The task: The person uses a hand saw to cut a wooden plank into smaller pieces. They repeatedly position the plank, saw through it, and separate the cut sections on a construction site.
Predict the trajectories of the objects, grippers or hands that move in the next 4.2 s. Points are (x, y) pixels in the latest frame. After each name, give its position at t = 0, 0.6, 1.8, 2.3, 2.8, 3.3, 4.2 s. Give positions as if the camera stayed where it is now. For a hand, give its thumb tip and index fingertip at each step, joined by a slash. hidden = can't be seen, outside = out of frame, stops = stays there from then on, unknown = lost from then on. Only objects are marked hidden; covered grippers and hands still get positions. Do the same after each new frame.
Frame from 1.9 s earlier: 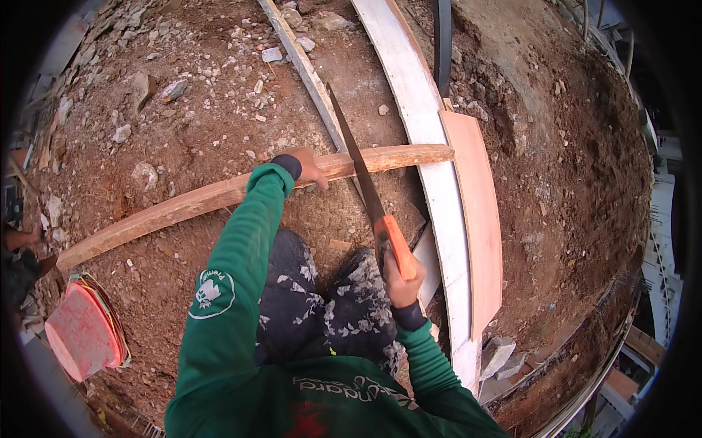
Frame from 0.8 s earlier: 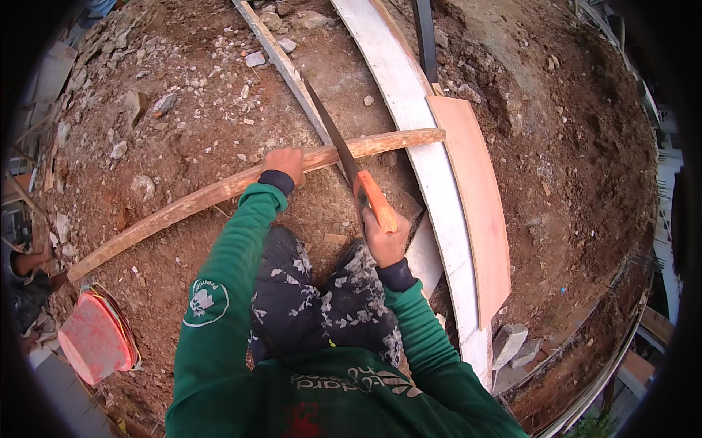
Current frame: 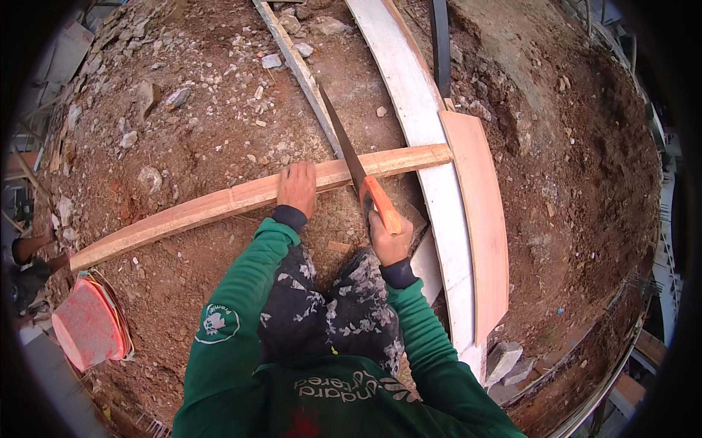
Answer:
hand saw with orange handle: (356, 171) (363, 179) (355, 172) (365, 219) (376, 243) (359, 180) (355, 191)
long wooden plank: (247, 196) (248, 203) (238, 198) (224, 198) (220, 190) (243, 201) (236, 196)
left hand: (312, 186)/(309, 167) (319, 199)/(312, 181) (313, 194)/(306, 173) (308, 192)/(300, 172) (303, 179)/(294, 159) (309, 188)/(306, 166) (299, 180)/(300, 167)
right hand: (372, 215)/(373, 221) (377, 234)/(379, 236) (374, 231)/(374, 236) (389, 292)/(390, 280) (400, 323)/(401, 305) (377, 233)/(381, 240) (376, 248)/(377, 257)

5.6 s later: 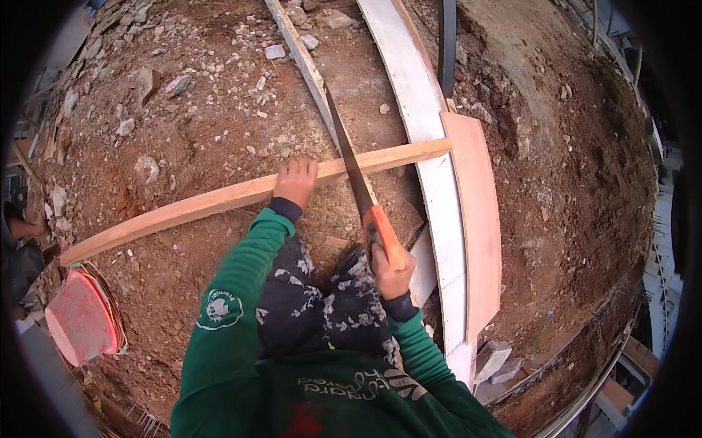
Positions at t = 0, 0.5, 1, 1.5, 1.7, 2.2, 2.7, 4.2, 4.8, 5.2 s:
hand saw with orange handle: (361, 192) (372, 234) (374, 229) (365, 191) (362, 194) (376, 235) (365, 190) (361, 189) (368, 173) (365, 169)
long wooden plank: (244, 194) (240, 190) (239, 186) (236, 178) (229, 177) (229, 176) (232, 173) (219, 179) (243, 167) (237, 166)
left hand: (304, 174)/(307, 164) (302, 175)/(304, 162) (304, 176)/(304, 158) (308, 168)/(303, 150) (310, 173)/(300, 152) (311, 172)/(300, 154) (316, 170)/(304, 155) (312, 170)/(306, 158) (302, 156)/(298, 147) (300, 158)/(295, 148)
right hand: (379, 260)/(379, 252) (390, 295)/(390, 285) (394, 294)/(394, 286) (383, 253)/(382, 250) (379, 252)/(381, 246) (391, 301)/(393, 285) (387, 255)/(386, 249) (373, 241)/(374, 237) (387, 244)/(388, 242) (384, 236)/(385, 232)

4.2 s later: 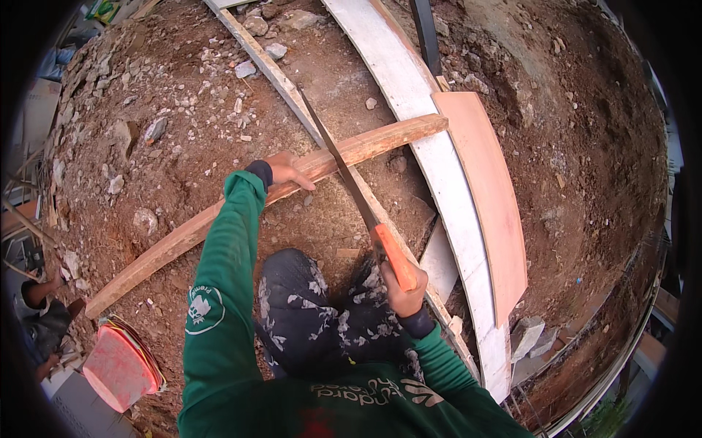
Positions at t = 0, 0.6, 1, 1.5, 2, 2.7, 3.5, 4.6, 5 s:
hand saw with orange handle: (362, 205) (365, 188) (362, 182) (357, 174) (375, 219) (349, 157) (358, 168) (382, 210) (388, 221)
long wooden plank: (219, 216) (241, 198) (235, 198) (226, 199) (226, 205) (233, 205) (231, 204) (251, 226) (213, 218)
left hand: (310, 189)/(303, 175) (299, 176)/(293, 167) (297, 178)/(289, 168) (293, 169)/(286, 160) (292, 177)/(286, 169) (299, 183)/(293, 175) (296, 181)/(292, 172) (316, 207)/(312, 195) (301, 182)/(296, 172)
right hand: (382, 258)/(384, 254) (397, 259)/(398, 257) (394, 249)/(395, 245) (389, 236)/(390, 234) (407, 279)/(407, 263) (382, 222)/(385, 224) (394, 244)/(395, 239) (409, 281)/(408, 266) (416, 296)/(415, 282)

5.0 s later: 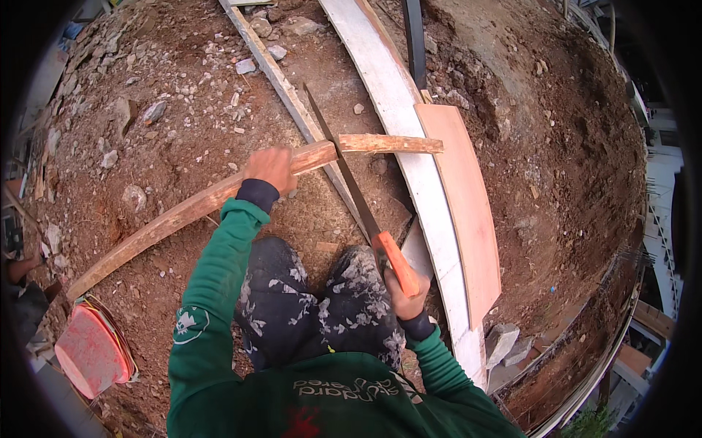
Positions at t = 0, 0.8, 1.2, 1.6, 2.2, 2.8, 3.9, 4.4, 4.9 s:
hand saw with orange handle: (363, 208) (467, 234) (451, 219) (451, 219) (451, 219) (451, 219) hidden hidden hidden
long wooden plank: (197, 205) (220, 235) (212, 247) (222, 246) (222, 246) (204, 253) (170, 252) (171, 242) (174, 246)
short wooden block: (391, 143) (391, 143) (391, 143) (352, 170) (300, 204) (305, 210) (89, 220) hidden hidden
left hand: (283, 175)/(279, 165) (320, 213)/(320, 191) (294, 241)/(278, 210) (230, 247)/(217, 237) (212, 240)/(206, 240) (215, 240)/(208, 238) (243, 234)/(230, 225) (247, 229)/(238, 215) (248, 230)/(243, 219)
right hand: (391, 283)/(389, 270) (438, 265)/(444, 268) (403, 202)/(410, 167) (363, 191)/(351, 163) (278, 228)/(261, 202) (277, 230)/(258, 207) (159, 199)/(145, 145) unknown

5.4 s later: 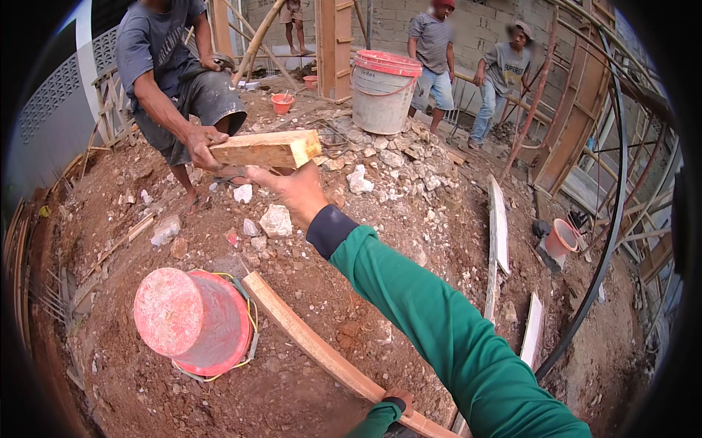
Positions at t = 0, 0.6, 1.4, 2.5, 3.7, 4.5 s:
long wooden plank: (335, 364) (348, 374) (388, 400) (395, 399) stops
short wooden block: (267, 150) (152, 237) (152, 237) hidden hidden hidden
left hand: (405, 414)/(403, 405) (397, 408)/(385, 389) (423, 422)/(410, 407) (441, 419)/(427, 409) (447, 420)/(433, 402) (447, 419)/(431, 404)
right hand: (252, 175)/(270, 151) outside outside outside outside outside

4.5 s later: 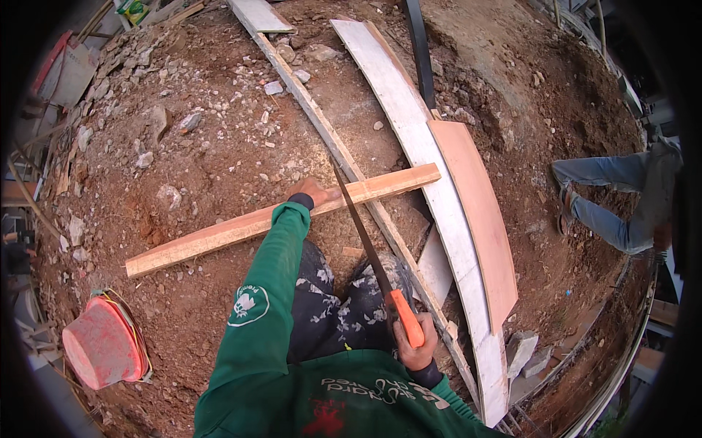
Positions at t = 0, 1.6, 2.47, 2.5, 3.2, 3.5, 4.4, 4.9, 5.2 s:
hand saw with orange handle: (374, 261) (364, 200) (355, 200) (355, 207) (369, 238) (373, 246) (378, 239) (388, 259) (357, 192)
left hand: (341, 192)/(315, 192) (324, 212)/(314, 189) (318, 217)/(308, 197) (317, 217)/(306, 198) (319, 214)/(306, 195) stops
right hand: (391, 316)/(404, 314) (383, 247)/(387, 244) (372, 257)/(378, 256) (376, 265)/(381, 263) (393, 291)/(396, 287) (397, 300)/(400, 293) (401, 293)/(405, 288) (409, 312)/(412, 302) (379, 242)/(383, 239)

